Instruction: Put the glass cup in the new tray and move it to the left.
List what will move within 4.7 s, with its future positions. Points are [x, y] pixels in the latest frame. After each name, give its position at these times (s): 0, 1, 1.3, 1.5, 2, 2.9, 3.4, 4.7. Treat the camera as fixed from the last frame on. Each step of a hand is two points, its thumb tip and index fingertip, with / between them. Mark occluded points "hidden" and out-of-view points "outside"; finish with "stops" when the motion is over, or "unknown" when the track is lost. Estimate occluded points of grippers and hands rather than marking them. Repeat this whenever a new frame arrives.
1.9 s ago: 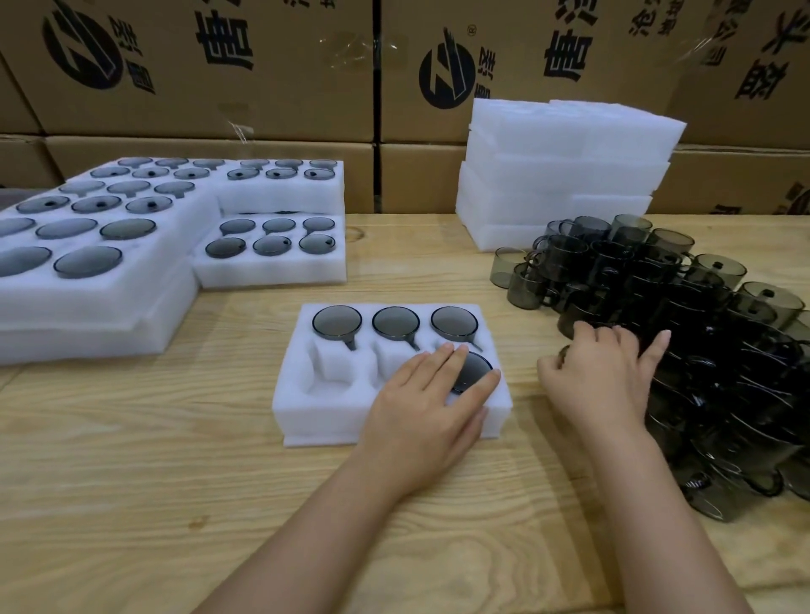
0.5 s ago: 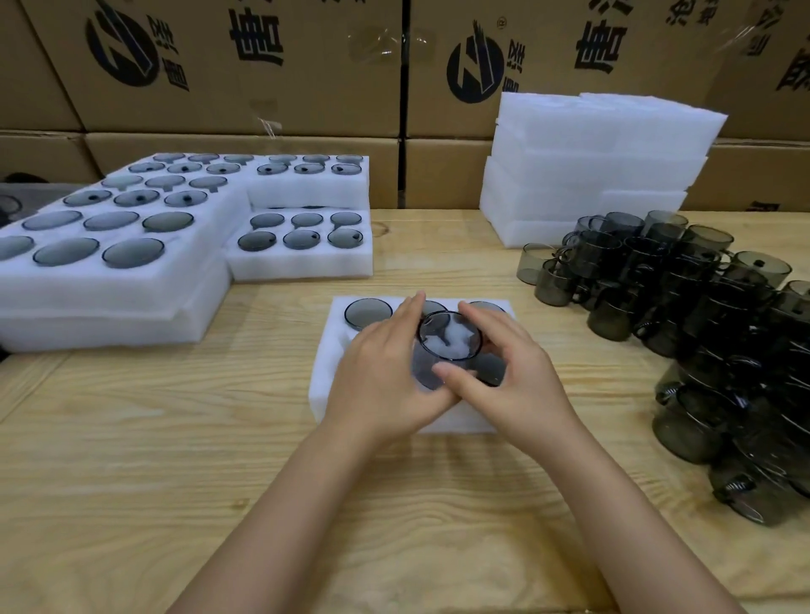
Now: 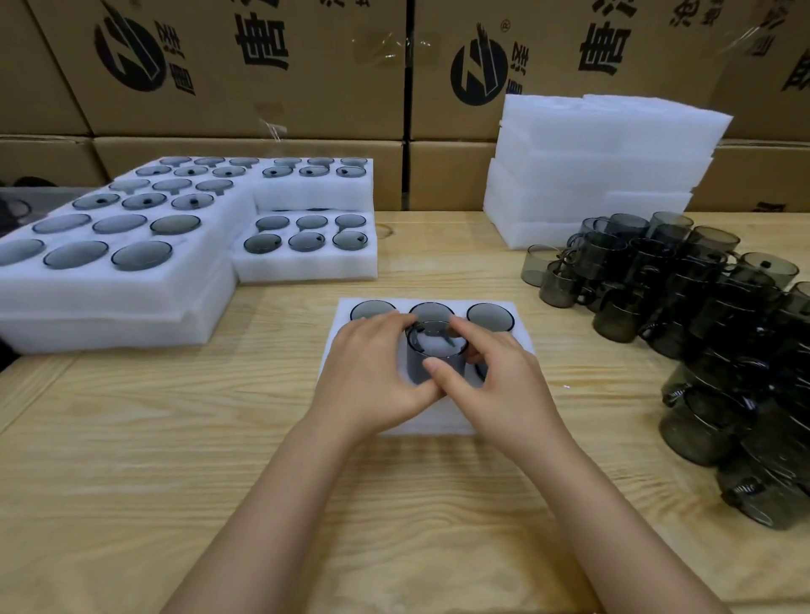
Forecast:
smoky glass cup: [435, 352] [425, 366] [422, 364] [419, 362] [414, 358] stops
smoky glass cup: [599, 254] [599, 254] [599, 254] [599, 254] [599, 254] [519, 231] [358, 325] [368, 357]
left hand: [452, 370]/[425, 320] [458, 402]/[394, 321] [457, 395]/[407, 312] [455, 396]/[411, 325] [447, 393]/[451, 350] [458, 397]/[485, 358] [374, 337]/[325, 281] [351, 323]/[364, 304]
right hand: [426, 360]/[442, 311] [416, 291]/[424, 291] [396, 338]/[396, 289] [390, 342]/[394, 290] [467, 268]/[462, 254] [529, 221]/[521, 204] [353, 322]/[354, 295] [336, 373]/[369, 308]

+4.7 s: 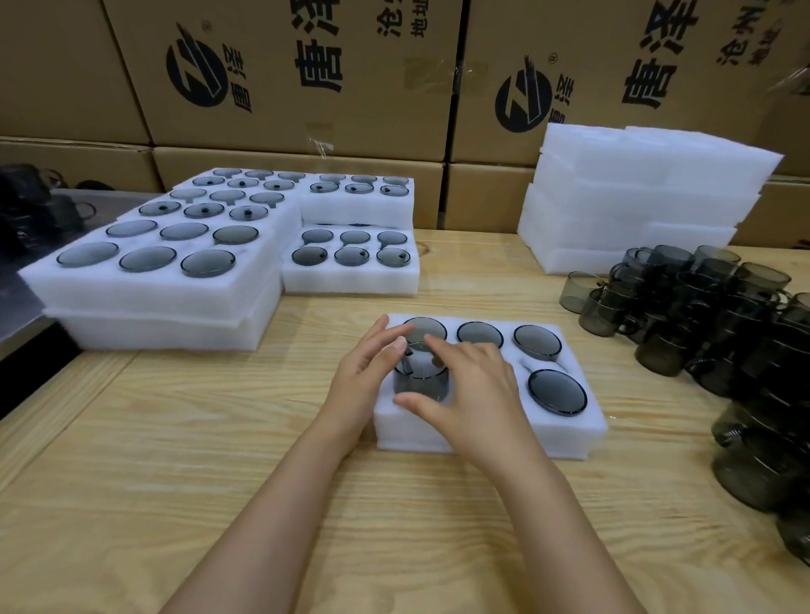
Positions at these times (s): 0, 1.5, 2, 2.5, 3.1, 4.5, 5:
white foam tray: [487, 385] [487, 385] [458, 367] [449, 299] [356, 224] [351, 229] [351, 229]
smoky glass cup: [496, 383] [496, 383] [456, 366] [448, 290] [359, 209] [354, 218] [354, 218]
smoky glass cup: [421, 375] [423, 381] [393, 365] [393, 292] [319, 213] [311, 214] [311, 214]
white foam tray: [602, 152] [602, 152] [602, 152] [602, 152] [602, 152] [601, 153] [594, 101]
left hand: [404, 340]/[417, 322] [405, 356]/[389, 327] [340, 332]/[361, 338] [319, 314]/[356, 316] [332, 322]/[368, 332] [361, 341]/[376, 342] [362, 338]/[376, 339]
right hand: [391, 389]/[421, 327] [445, 338]/[458, 315] [535, 366]/[513, 370] [532, 308]/[517, 302] [413, 208]/[408, 215] [578, 166]/[607, 146] [611, 153]/[603, 130]

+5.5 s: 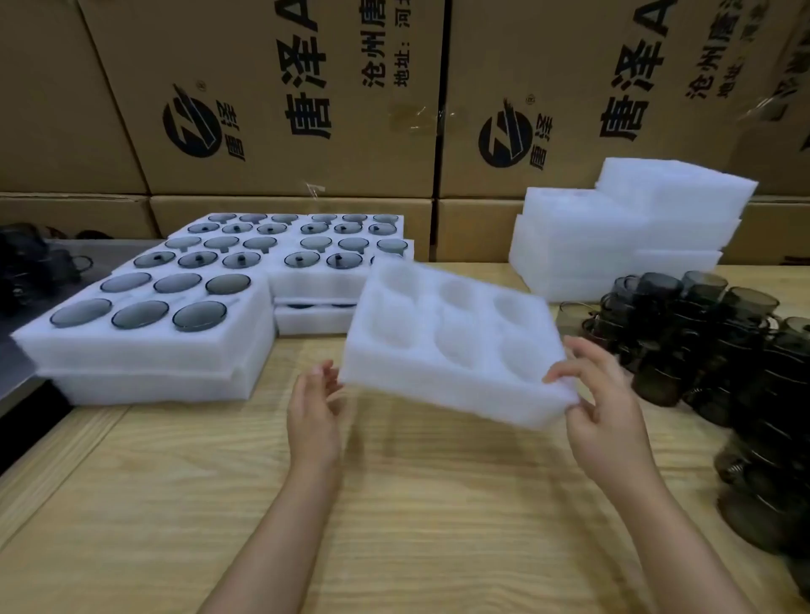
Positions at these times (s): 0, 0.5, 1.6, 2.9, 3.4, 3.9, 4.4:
white foam tray: [456, 342] [454, 424] [454, 427] [462, 439] [461, 440] [474, 449] [475, 448]
smoky glass cup: [600, 335] [600, 335] [554, 378] [514, 385] [517, 388] stops
smoky glass cup: [573, 320] [573, 320] [573, 320] [573, 320] [573, 320] [570, 312] [551, 335]
left hand: [311, 369]/[334, 362] [376, 414]/[366, 356] [371, 421]/[371, 361] [373, 427]/[390, 370] [373, 426]/[392, 372] [381, 407]/[380, 366] [379, 406]/[380, 367]
right hand: [576, 409]/[540, 386] [582, 434]/[540, 426] [537, 384]/[547, 388] [481, 390]/[493, 362] [465, 364]/[474, 343] [548, 318]/[561, 308] [564, 328]/[558, 335]

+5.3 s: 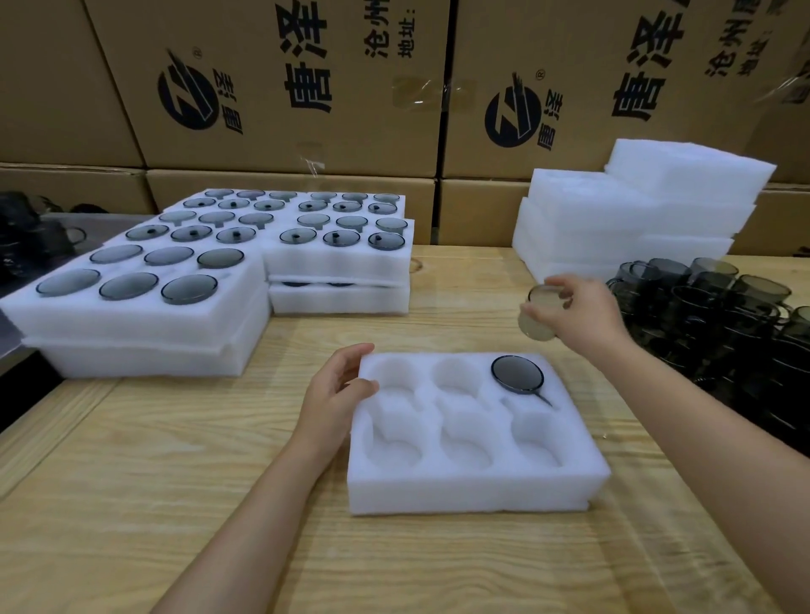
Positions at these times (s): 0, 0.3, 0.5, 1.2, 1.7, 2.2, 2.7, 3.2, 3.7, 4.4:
white foam tray: [471, 430] [472, 430] [471, 431] [465, 433] [468, 434] [470, 433] [473, 432] [474, 431] [456, 438] [458, 441]
smoky glass cup: [543, 313] [484, 328] [462, 358] [450, 373] [460, 376] stops
smoky glass cup: [662, 367] [662, 367] [662, 367] [662, 367] [662, 367] [629, 370] [602, 373] [509, 320] [392, 364] [394, 377]
left hand: [376, 387]/[378, 349] [376, 387]/[380, 349] [376, 387]/[380, 349] [377, 387]/[381, 349] [376, 389]/[382, 349] [375, 389]/[380, 351] [376, 387]/[380, 349] [381, 383]/[383, 349] [379, 362]/[384, 341] [372, 364]/[385, 354]
right hand: [520, 304]/[543, 280] [465, 305]/[478, 294] [437, 337]/[459, 325] [401, 374]/[414, 326] [499, 311]/[514, 299] [648, 374]/[640, 361] [605, 376]/[583, 342] [489, 287]/[513, 287] [373, 316]/[405, 332] [370, 333]/[400, 341]

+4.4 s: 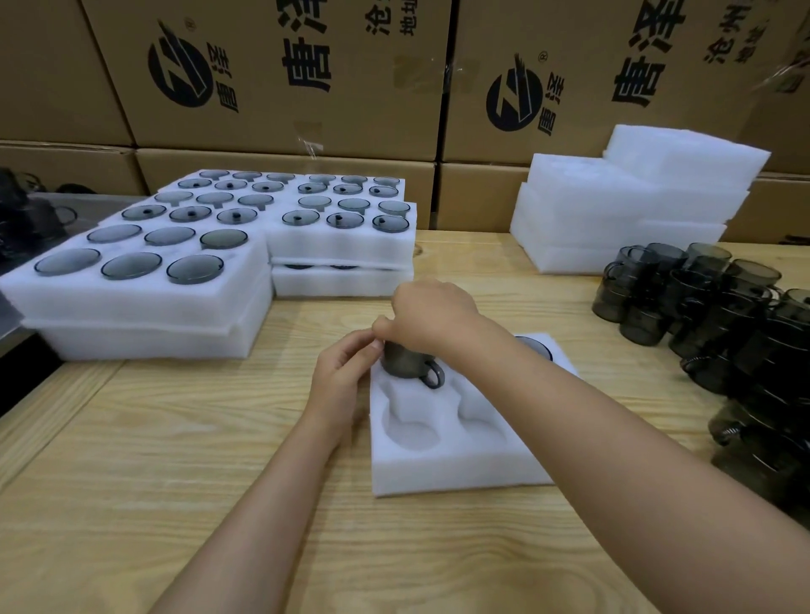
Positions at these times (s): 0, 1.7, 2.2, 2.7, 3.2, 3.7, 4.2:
white foam tray: [468, 418] [502, 412] [511, 413] [522, 414] [537, 416] stops
smoky glass cup: [408, 356] [430, 353] stops
smoky glass cup: hidden hidden hidden hidden [637, 376] [655, 413] [631, 411]
left hand: [383, 344]/[394, 334] [414, 375]/[401, 333] unknown
right hand: [380, 313]/[410, 321] [783, 433]/[788, 407] unknown

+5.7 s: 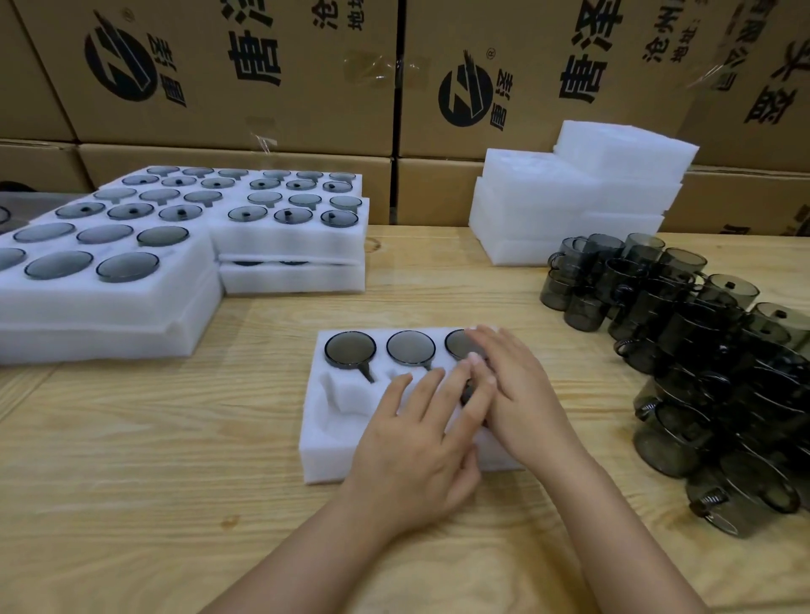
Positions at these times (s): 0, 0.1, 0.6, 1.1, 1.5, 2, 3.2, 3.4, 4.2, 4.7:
smoky glass cup: [670, 438] [670, 438] [643, 434] [573, 423] [558, 389] [423, 349] [405, 378] [403, 380] [408, 379] [411, 378]
left hand: [468, 443]/[482, 375] [465, 438]/[473, 371] [456, 418]/[453, 378] [452, 408]/[451, 373] [466, 418]/[468, 361] [421, 395]/[392, 366] [411, 396]/[376, 371] [404, 401]/[381, 360] [410, 379]/[387, 341] [408, 385]/[388, 359]
right hand: [470, 353]/[463, 332] [529, 359]/[532, 335] [654, 463]/[645, 443] [543, 444]/[566, 444] [526, 411]/[565, 398] [392, 350]/[407, 310] [362, 318]/[357, 317] [376, 326]/[359, 319] [367, 365]/[367, 308] [498, 357]/[493, 333]

